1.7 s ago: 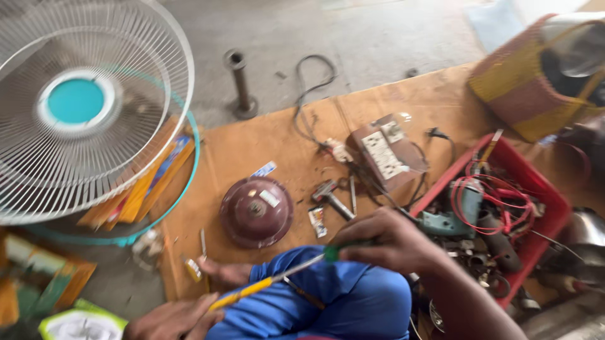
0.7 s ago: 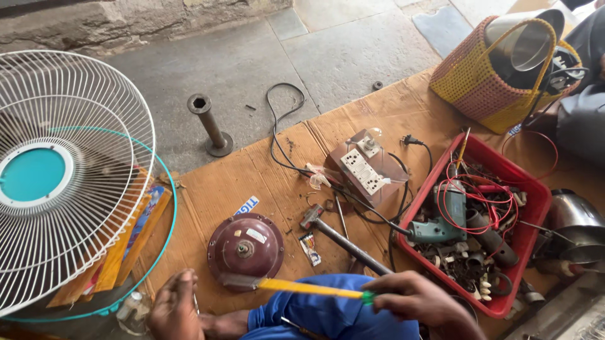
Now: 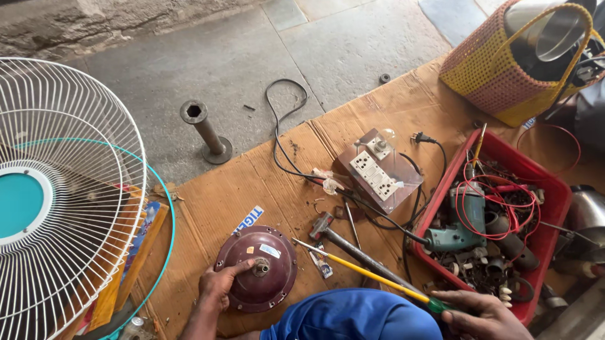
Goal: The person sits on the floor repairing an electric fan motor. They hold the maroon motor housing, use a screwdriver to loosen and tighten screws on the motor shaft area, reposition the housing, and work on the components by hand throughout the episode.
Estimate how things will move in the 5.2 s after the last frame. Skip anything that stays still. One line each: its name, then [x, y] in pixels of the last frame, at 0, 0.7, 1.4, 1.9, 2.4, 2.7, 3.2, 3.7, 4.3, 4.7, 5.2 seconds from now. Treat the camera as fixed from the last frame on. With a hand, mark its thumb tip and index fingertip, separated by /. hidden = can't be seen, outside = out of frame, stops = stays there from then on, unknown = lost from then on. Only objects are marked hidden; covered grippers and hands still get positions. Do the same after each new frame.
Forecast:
maroon fan motor housing: [256, 268] [228, 271] [238, 260] [239, 259] [240, 257] [240, 258] [240, 259] [240, 259] [242, 257] [243, 256] [239, 258]
long yellow screwdriver with green handle: [383, 280] [348, 307] [355, 307] [357, 304] [345, 314] [343, 316] [350, 312] [350, 311] [346, 316] [341, 310] [328, 316]
left hand: [252, 259]/[231, 259] [235, 268]/[192, 251] [242, 264]/[210, 235] [242, 260]/[213, 232] [243, 258]/[217, 232] [242, 258]/[217, 232] [243, 259]/[217, 232] [241, 261]/[217, 233] [247, 257]/[220, 230] [252, 250]/[222, 232] [241, 255]/[207, 230]
right hand: [445, 316]/[435, 296] [400, 335]/[388, 318] [407, 339]/[393, 316] [408, 336]/[395, 314] outside/[381, 333] outside/[379, 339] outside/[388, 329] outside/[388, 328] outside/[377, 327] [387, 323]/[376, 322] outside/[363, 337]

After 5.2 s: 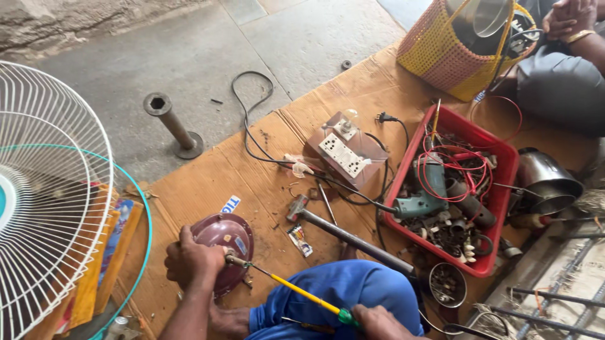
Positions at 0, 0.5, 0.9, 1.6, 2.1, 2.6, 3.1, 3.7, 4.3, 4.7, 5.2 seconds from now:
maroon fan motor housing: [219, 251] [218, 263] [212, 269] [217, 253] [220, 255] [219, 258] [220, 257] [216, 257] [210, 262] [215, 261] [224, 253]
long yellow screwdriver with green handle: [313, 297] [302, 313] [308, 321] [311, 304] [319, 320] [324, 315] [320, 326] [326, 333] [329, 301] [352, 290] [340, 301]
left hand: [222, 249]/[185, 228] [229, 254]/[184, 240] [222, 259]/[175, 245] [230, 247]/[186, 231] [235, 257]/[190, 236] [234, 259]/[186, 238] [232, 259]/[187, 238] [229, 257]/[185, 237] [198, 255]/[179, 270] [209, 251]/[184, 250] [231, 248]/[182, 244]
right hand: [356, 325]/[348, 312] [348, 333]/[343, 327] outside/[346, 339] outside/[349, 328] outside outside outside outside outside outside/[386, 312] [390, 323]/[380, 310]

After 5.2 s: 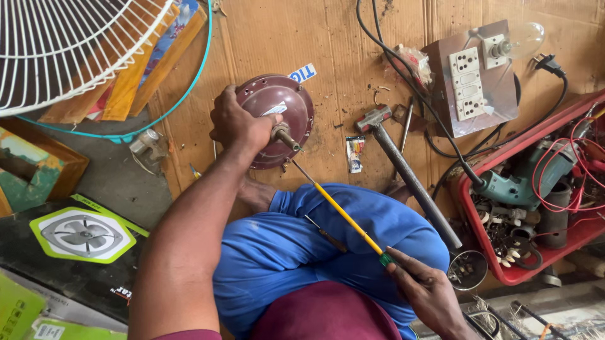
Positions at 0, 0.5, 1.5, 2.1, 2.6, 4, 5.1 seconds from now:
long yellow screwdriver with green handle: [355, 225] [352, 222] [336, 207] [339, 210] [352, 213] [347, 220] [346, 220]
right hand: [393, 269]/[388, 252] [390, 262]/[385, 246] [363, 238]/[358, 227] [376, 230]/[365, 221] [393, 239]/[383, 237] [384, 254]/[374, 243] [382, 250]/[372, 240]

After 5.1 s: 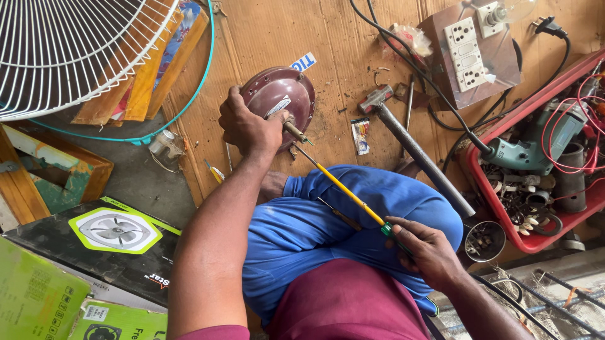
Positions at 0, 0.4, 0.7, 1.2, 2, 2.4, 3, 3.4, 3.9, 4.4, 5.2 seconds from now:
maroon fan motor housing: [276, 109] [277, 109] [277, 108] [277, 108] [266, 113] [275, 110] [273, 109] [271, 115] [264, 111] [265, 114] [267, 114]
long yellow screwdriver with green handle: [359, 202] [359, 201] [359, 198] [358, 200] [353, 206] [348, 205] [361, 191] [354, 206] [348, 199] [347, 201] [347, 216]
right hand: [398, 228]/[387, 220] [391, 243]/[386, 219] [394, 243]/[390, 217] [396, 251]/[399, 242] [397, 258]/[381, 227] [381, 245]/[374, 227] [391, 232]/[394, 206] [403, 259]/[404, 251] [380, 258]/[370, 229] [379, 255]/[373, 236] [387, 276]/[387, 271]

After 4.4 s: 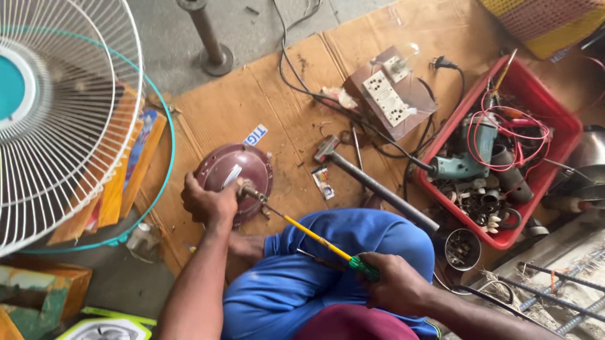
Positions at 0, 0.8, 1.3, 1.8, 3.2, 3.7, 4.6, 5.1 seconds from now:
long yellow screwdriver with green handle: [327, 244] [332, 258] [328, 271] [328, 271] [333, 244] [332, 261] [333, 272] [344, 244]
left hand: [240, 182]/[189, 174] [242, 186]/[188, 177] [237, 192]/[183, 183] [232, 197]/[179, 186] [243, 182]/[190, 176] [246, 188]/[195, 177] [231, 187]/[201, 184] [220, 180]/[194, 189]
right hand: [370, 289]/[360, 272] [384, 308]/[383, 303] [381, 331]/[377, 323] outside/[380, 330] [373, 283]/[374, 269] [382, 329]/[378, 315] outside/[372, 326] [397, 311]/[375, 292]

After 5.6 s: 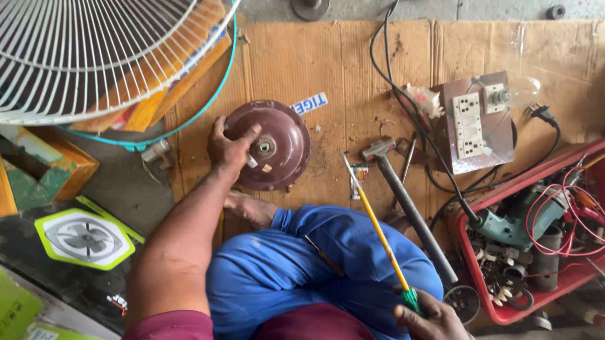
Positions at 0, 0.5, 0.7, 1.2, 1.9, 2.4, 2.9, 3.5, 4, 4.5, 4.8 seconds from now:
maroon fan motor housing: [266, 145] [269, 143] [276, 137] [277, 138] [276, 138] [276, 138] [275, 138] [278, 138] [273, 141] [266, 141] [269, 147]
long yellow screwdriver with green handle: [390, 253] [375, 243] [356, 249] [343, 248] [342, 246] [345, 246] [344, 247] [359, 237] [348, 241] [339, 241] [330, 254]
left hand: [257, 125]/[227, 118] [270, 138]/[231, 114] [278, 139]/[245, 101] [280, 146]/[247, 108] [279, 145]/[244, 106] [278, 145]/[244, 107] [279, 146]/[242, 107] [283, 146]/[245, 107] [279, 147]/[239, 109] [268, 149]/[230, 110] [272, 154]/[232, 114]
right hand: [397, 304]/[396, 286] [400, 287]/[395, 274] [378, 294]/[378, 277] [375, 288]/[362, 280] [374, 286]/[362, 278] [376, 286]/[364, 278] [375, 284]/[363, 278] [388, 282]/[385, 261] [375, 281]/[370, 262] [374, 299]/[374, 287] [361, 333]/[360, 317]

